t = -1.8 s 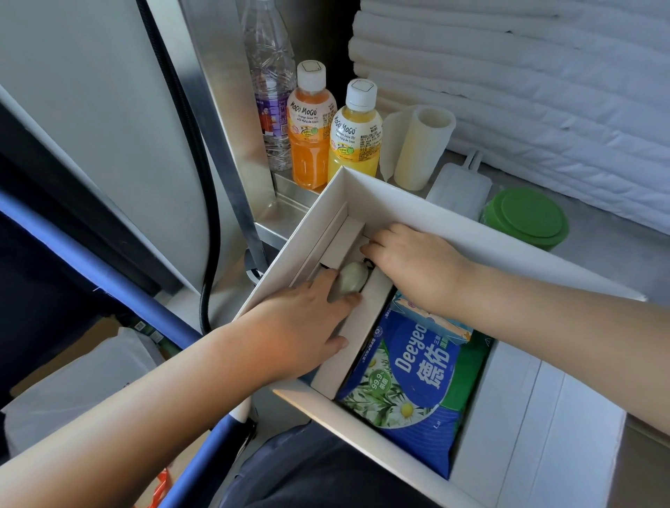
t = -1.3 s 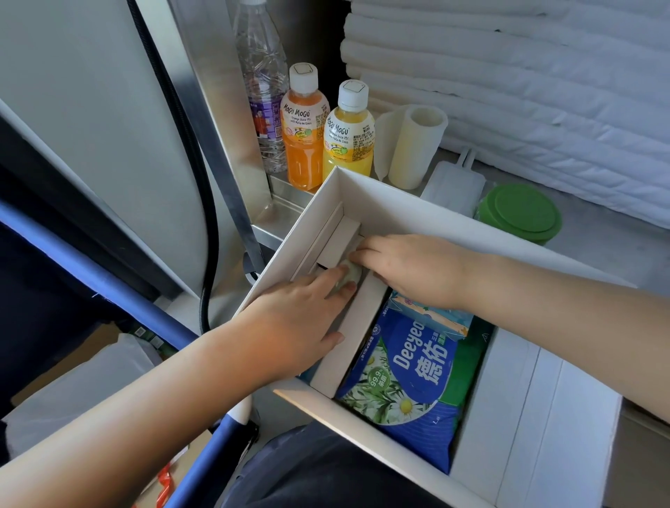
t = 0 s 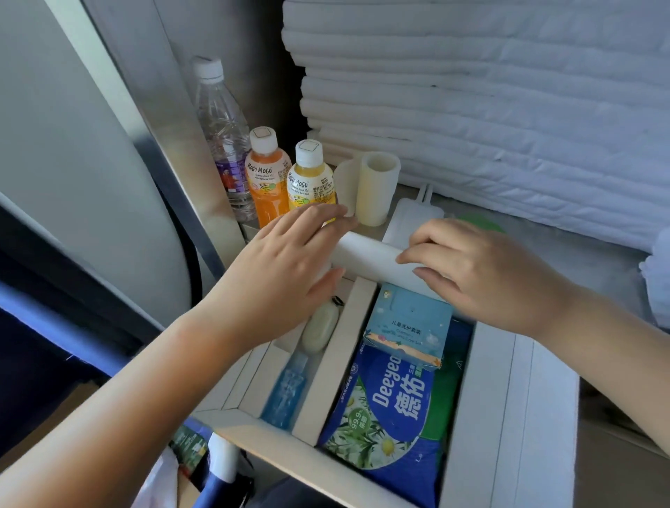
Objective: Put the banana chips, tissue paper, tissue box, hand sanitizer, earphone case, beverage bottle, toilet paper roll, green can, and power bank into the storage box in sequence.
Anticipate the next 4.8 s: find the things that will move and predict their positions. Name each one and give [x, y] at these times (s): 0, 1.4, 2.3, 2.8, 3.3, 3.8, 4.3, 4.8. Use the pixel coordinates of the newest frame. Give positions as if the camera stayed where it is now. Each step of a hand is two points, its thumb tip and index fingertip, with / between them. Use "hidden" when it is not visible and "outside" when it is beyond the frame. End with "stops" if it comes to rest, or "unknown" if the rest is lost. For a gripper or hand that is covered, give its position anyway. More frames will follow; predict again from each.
yellow drink bottle: [311, 189] [311, 189] [323, 190] [373, 188] [392, 250] [407, 338] [425, 453] [432, 477]
left hand: [339, 262]/[346, 220] [320, 207]/[330, 170] [313, 147]/[324, 120] [345, 101]/[357, 64] [359, 170]/[354, 153] [387, 285]/[372, 272] [377, 398]/[372, 390] [376, 425]/[382, 425]
right hand: [420, 267]/[403, 259] [427, 262]/[404, 264] [430, 262]/[403, 261] [426, 263]/[413, 258] [407, 311]/[413, 222] [427, 386]/[403, 293] [431, 475]/[407, 404] outside/[416, 436]

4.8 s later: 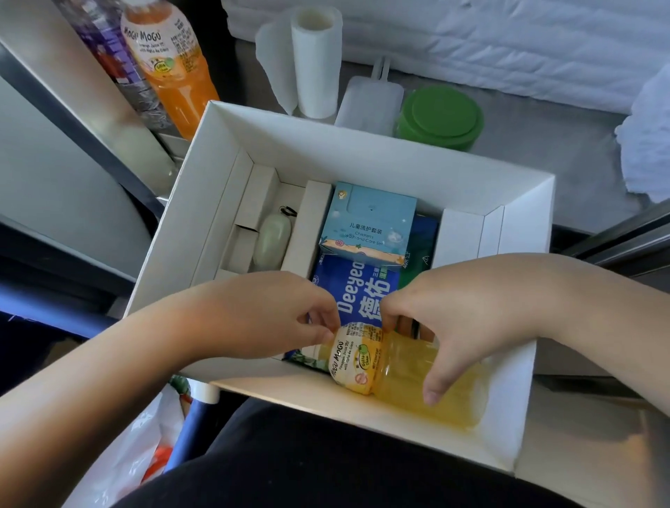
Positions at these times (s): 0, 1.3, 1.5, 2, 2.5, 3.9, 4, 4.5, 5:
orange drink bottle: [170, 61] [183, 70] [179, 69] outside outside [397, 285] [400, 293] [404, 299] [404, 288]
left hand: [340, 330]/[347, 329] outside outside outside outside [348, 247]/[343, 249] [346, 255]/[345, 261] [349, 273]/[361, 262] outside
right hand: [414, 405]/[382, 334] [376, 153]/[358, 151] [377, 154]/[357, 157] [382, 147]/[357, 138] [354, 145]/[357, 67] [415, 326]/[423, 282] [415, 329]/[408, 278] [422, 323]/[434, 290] [357, 139]/[326, 114]

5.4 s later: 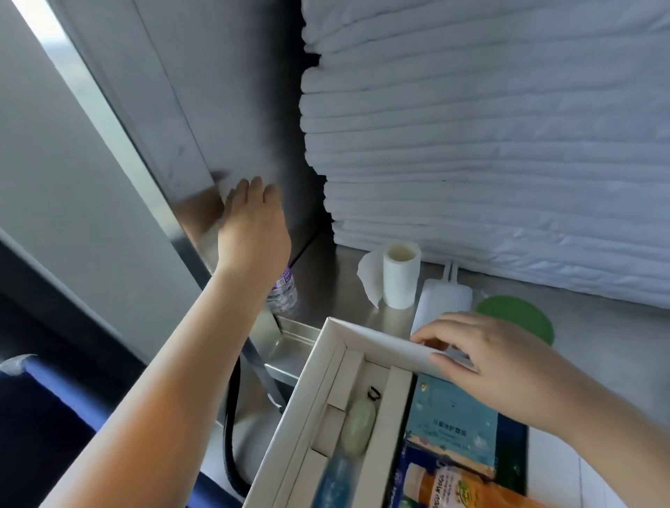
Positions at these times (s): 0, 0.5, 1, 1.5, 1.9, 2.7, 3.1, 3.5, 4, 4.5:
clear water bottle with purple label: [281, 285] [277, 266] [310, 265] [389, 278] [407, 305] [481, 416] [468, 428] [470, 437] [492, 452] [486, 454]
left hand: [267, 210]/[268, 188] [262, 216]/[287, 197] [317, 202]/[312, 184] [345, 118]/[327, 148] [331, 156]/[318, 194] [428, 326]/[392, 336] [377, 391]/[392, 364] [391, 396]/[405, 367] [463, 442]/[468, 391] [451, 381]/[460, 358]
right hand: [423, 353]/[401, 340] [427, 355]/[403, 341] [430, 356]/[406, 340] [427, 364]/[439, 280] [412, 391]/[435, 288] [519, 490]/[495, 381] [516, 492]/[489, 394] [508, 493]/[489, 410] [515, 476]/[487, 411] [513, 427]/[488, 391]

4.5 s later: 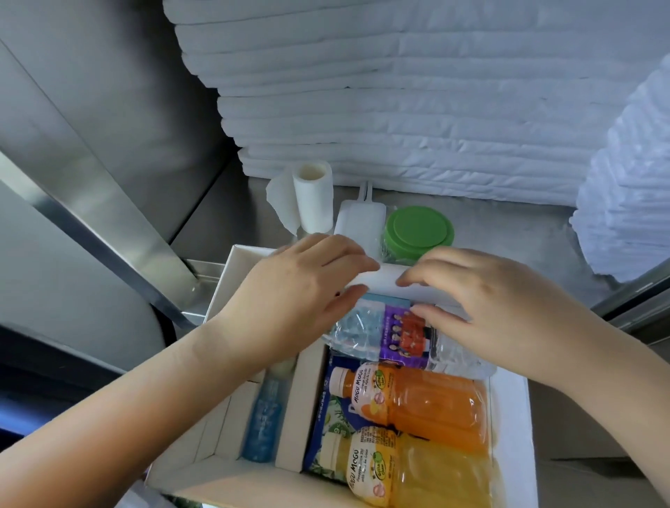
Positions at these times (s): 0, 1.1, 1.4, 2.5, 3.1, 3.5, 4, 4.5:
clear water bottle with purple label: [393, 334] [393, 334] [393, 334] [368, 341] [368, 337] [372, 331] [371, 321] [386, 334]
white toilet paper roll: [314, 196] [315, 201] [304, 170] [285, 278] [275, 288] stops
left hand: [361, 283]/[369, 261] [313, 192]/[322, 159] [290, 161]/[319, 106] [279, 308]/[289, 260] [265, 371]/[272, 322] [286, 352]/[296, 285] [286, 356]/[300, 298] [300, 354]/[305, 294]
right hand: [414, 310]/[395, 286] [379, 326]/[356, 310] [381, 327]/[359, 315] [381, 334]/[363, 319] [380, 349]/[358, 318] [382, 348]/[365, 311] [401, 340]/[370, 313] [397, 270]/[385, 261]

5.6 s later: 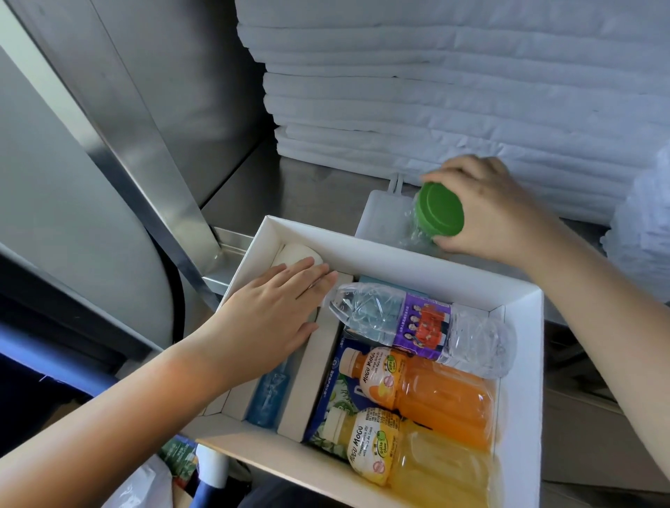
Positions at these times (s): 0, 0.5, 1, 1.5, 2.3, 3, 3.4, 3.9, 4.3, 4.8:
green-lidded can: [438, 212] [383, 212] [332, 336] [298, 364] [284, 387] [285, 402] [290, 403] [297, 403] [284, 398] [284, 398]
white power bank: [385, 217] [385, 217] [385, 217] [385, 217] [385, 217] [385, 217] [385, 217] [385, 217] [385, 217] [387, 230]
left hand: [313, 325]/[328, 273] [299, 332]/[316, 282] [307, 363]/[316, 272] [323, 414]/[313, 299] [294, 434]/[297, 323] [251, 402]/[310, 336] [293, 433]/[326, 332] [305, 438]/[340, 343] [324, 325]/[342, 280] [341, 275]/[351, 240]
right hand: [434, 244]/[422, 178] [387, 260]/[362, 166] [342, 388]/[308, 259] [303, 424]/[283, 291] [316, 412]/[280, 307] [342, 379]/[316, 363] [341, 374]/[315, 371] [408, 212]/[375, 214] [419, 223]/[360, 200] [405, 239]/[371, 214]

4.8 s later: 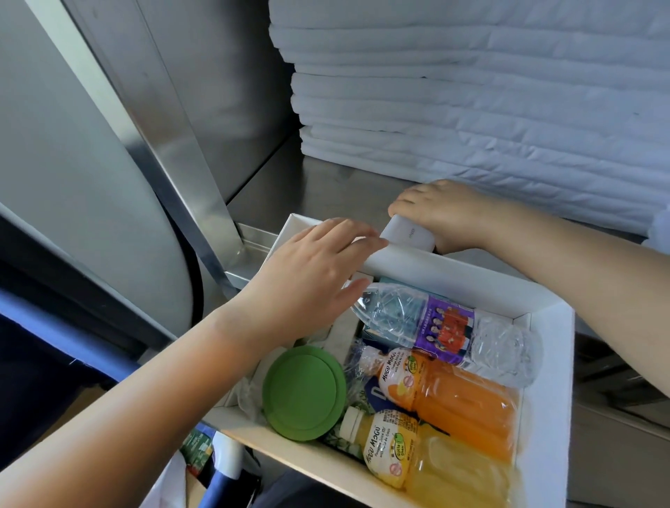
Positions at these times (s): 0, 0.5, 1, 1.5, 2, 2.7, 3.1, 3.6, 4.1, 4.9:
white power bank: [410, 231] [439, 193] [445, 205] [403, 289] [362, 369] [322, 389] [300, 388] [292, 400] [287, 404] [287, 404]
left hand: [364, 275]/[375, 240] [365, 273]/[376, 237] [378, 273]/[363, 194] [371, 314]/[364, 238] [328, 406]/[350, 320] [283, 415]/[300, 340] [261, 411]/[280, 341] [254, 420]/[311, 341] [329, 285]/[345, 223] [356, 278]/[369, 228]
right hand: [427, 242]/[393, 216] [461, 212]/[446, 156] [459, 223]/[456, 155] [419, 315]/[419, 240] [369, 419]/[383, 335] [362, 467]/[343, 356] [357, 441]/[324, 349] [347, 423]/[310, 359] [436, 329]/[421, 292] [556, 352]/[502, 292]

